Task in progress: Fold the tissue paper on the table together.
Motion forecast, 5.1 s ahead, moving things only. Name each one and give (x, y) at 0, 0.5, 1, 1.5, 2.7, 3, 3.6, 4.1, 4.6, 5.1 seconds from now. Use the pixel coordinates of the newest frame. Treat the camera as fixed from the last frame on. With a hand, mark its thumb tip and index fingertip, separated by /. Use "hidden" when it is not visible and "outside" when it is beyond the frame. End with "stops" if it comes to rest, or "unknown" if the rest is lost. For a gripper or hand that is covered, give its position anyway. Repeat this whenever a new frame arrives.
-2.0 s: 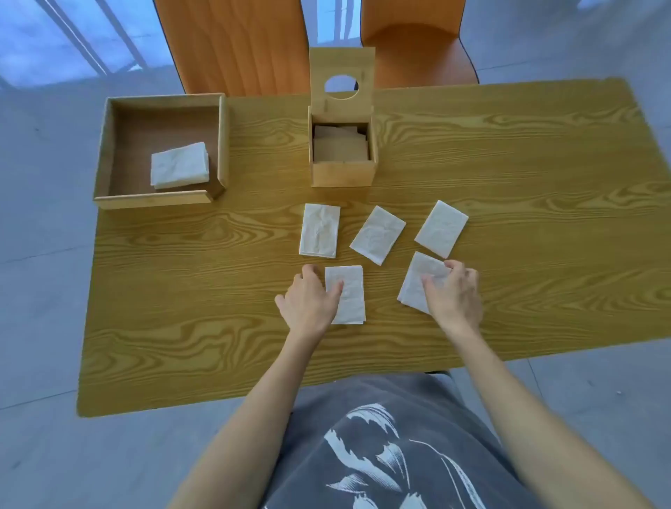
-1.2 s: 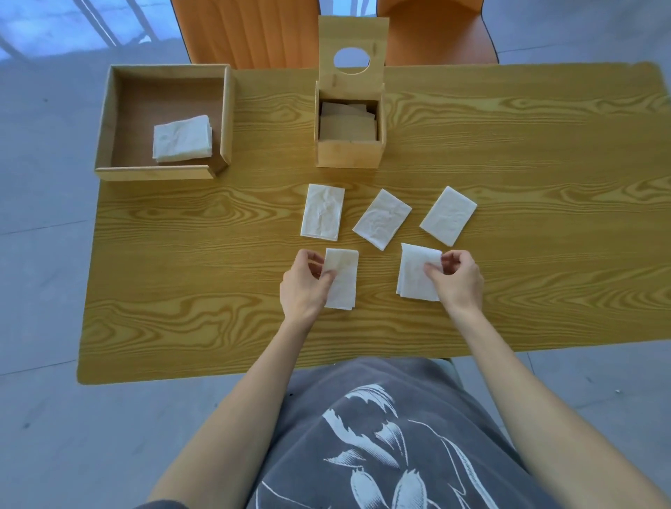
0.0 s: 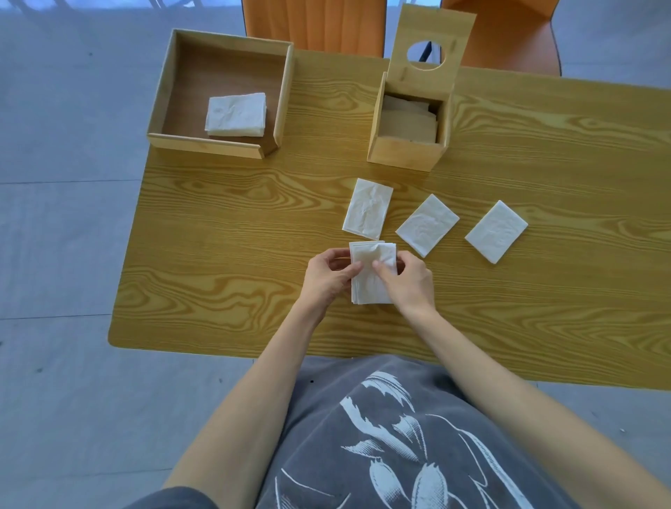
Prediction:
folded white tissue: (370, 273) (363, 270) (361, 278) (356, 280) (341, 268) (339, 266) (337, 266) (340, 268) (345, 277) (371, 270)
folded white tissue: (428, 225) (428, 225) (418, 235) (426, 236) hidden hidden hidden hidden hidden hidden
folded white tissue: (368, 208) (368, 208) (368, 208) (368, 208) (368, 208) (368, 209) (364, 212) (398, 205) (369, 262) (372, 270)
left hand: (362, 264)/(354, 256) (350, 255)/(349, 251) (349, 260)/(347, 256) (345, 259)/(346, 256) (334, 259)/(324, 246) (330, 257)/(320, 246) (329, 258)/(319, 247) (328, 256)/(323, 247) (341, 258)/(338, 252) (365, 261)/(356, 249)
right hand: (376, 259)/(382, 265) (435, 219)/(460, 212) (429, 226)/(445, 220) (437, 226)/(439, 216) (381, 205)/(394, 199) (371, 200)/(400, 188) (374, 209)/(387, 199) (409, 195)/(413, 195) (379, 249)/(381, 247) (379, 260)/(392, 253)

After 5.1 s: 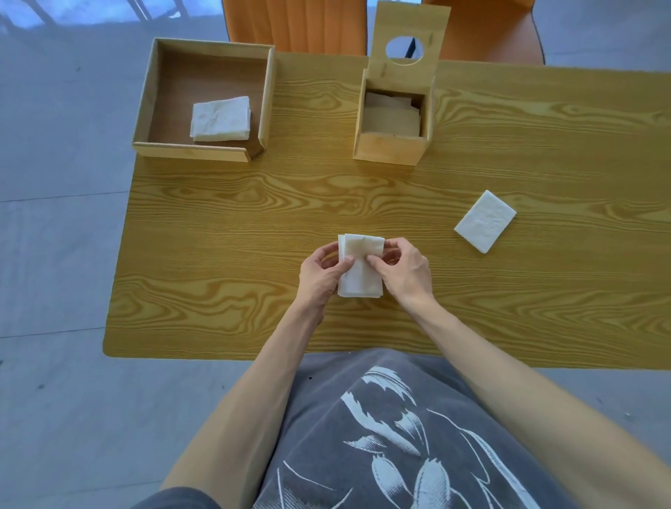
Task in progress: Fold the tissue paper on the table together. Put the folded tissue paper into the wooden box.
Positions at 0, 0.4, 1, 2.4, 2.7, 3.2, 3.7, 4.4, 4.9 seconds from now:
folded white tissue: (361, 265) (393, 260) (418, 251) (377, 272) (380, 273) (379, 248) (373, 258) (373, 246) (400, 126)
folded white tissue: (485, 221) (485, 221) (485, 221) (382, 271) (382, 273) hidden hidden hidden hidden
left hand: (354, 257)/(345, 245) (388, 251)/(379, 239) (414, 241)/(403, 228) (366, 258)/(362, 252) (378, 263)/(367, 250) (368, 248)/(364, 230) (361, 273)/(366, 247) (356, 248)/(356, 234) (381, 113)/(371, 105)
right hand: (369, 255)/(382, 247) (430, 236)/(443, 230) (495, 216)/(520, 205) (396, 253)/(400, 252) (394, 255)/(401, 257) (380, 256)/(384, 246) (382, 272)/(388, 239) (394, 246)/(394, 235) (424, 118)/(429, 112)

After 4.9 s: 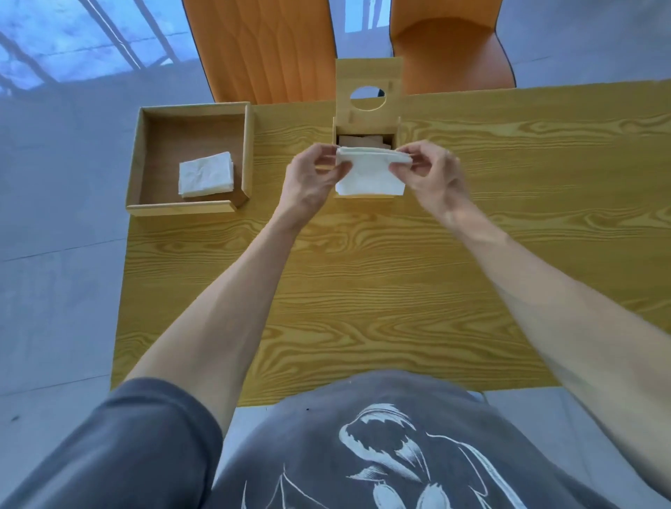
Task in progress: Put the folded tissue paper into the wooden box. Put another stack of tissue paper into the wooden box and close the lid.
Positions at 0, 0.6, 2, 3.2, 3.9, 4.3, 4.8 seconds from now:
folded white tissue: (371, 171) (370, 150) stops
stack of white tissues: (206, 174) (206, 174) (206, 174) (197, 172) (192, 177) (181, 176) (194, 156)
left hand: (351, 163)/(341, 155) (347, 131)/(340, 127) (249, 202)/(246, 197) (178, 168)/(163, 163) (184, 187)/(180, 173) (181, 195)/(182, 174) (192, 163)/(194, 152)
right hand: (391, 164)/(396, 156) (392, 137)/(399, 125) (297, 189)/(301, 182) (209, 173)/(206, 160) (213, 179)/(199, 146) (210, 182)/(201, 164) (228, 160)/(225, 146)

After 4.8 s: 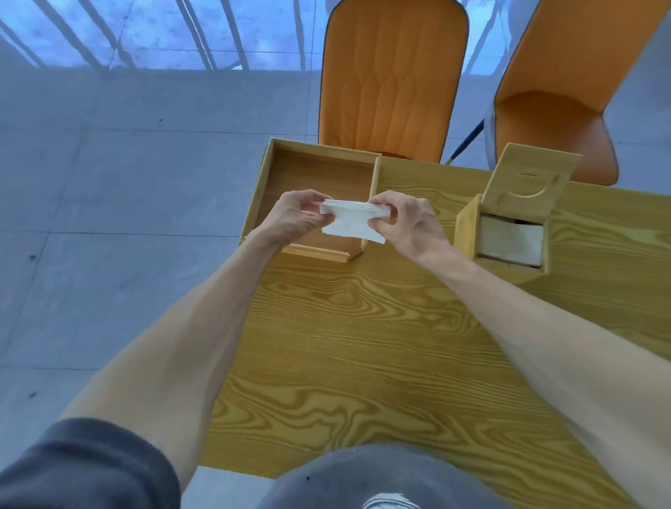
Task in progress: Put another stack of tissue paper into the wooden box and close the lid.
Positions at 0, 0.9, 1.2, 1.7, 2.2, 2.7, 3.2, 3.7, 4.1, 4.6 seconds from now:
stack of white tissues: (354, 219) (564, 239) (568, 241) (567, 248) (576, 243) stops
wooden box lid with oval hole: (529, 183) (529, 183) (529, 183) (529, 183) (525, 182) (527, 185) (532, 216) (521, 231) stops
left hand: (335, 218)/(334, 204) (506, 211)/(493, 204) (506, 211)/(495, 207) (500, 218)/(486, 204) (495, 216)/(490, 182) (495, 221)/(495, 188) (483, 203)/(491, 205) (502, 223)/(490, 209) (497, 232)/(484, 210) (498, 236)/(490, 204)
right hand: (374, 222)/(370, 206) (546, 227)/(549, 213) (552, 223)/(549, 215) (540, 230)/(544, 217) (546, 222)/(562, 183) (548, 231)/(559, 193) (577, 204)/(547, 216) (554, 233)/(550, 221) (549, 237)/(551, 227) (545, 242)/(547, 229)

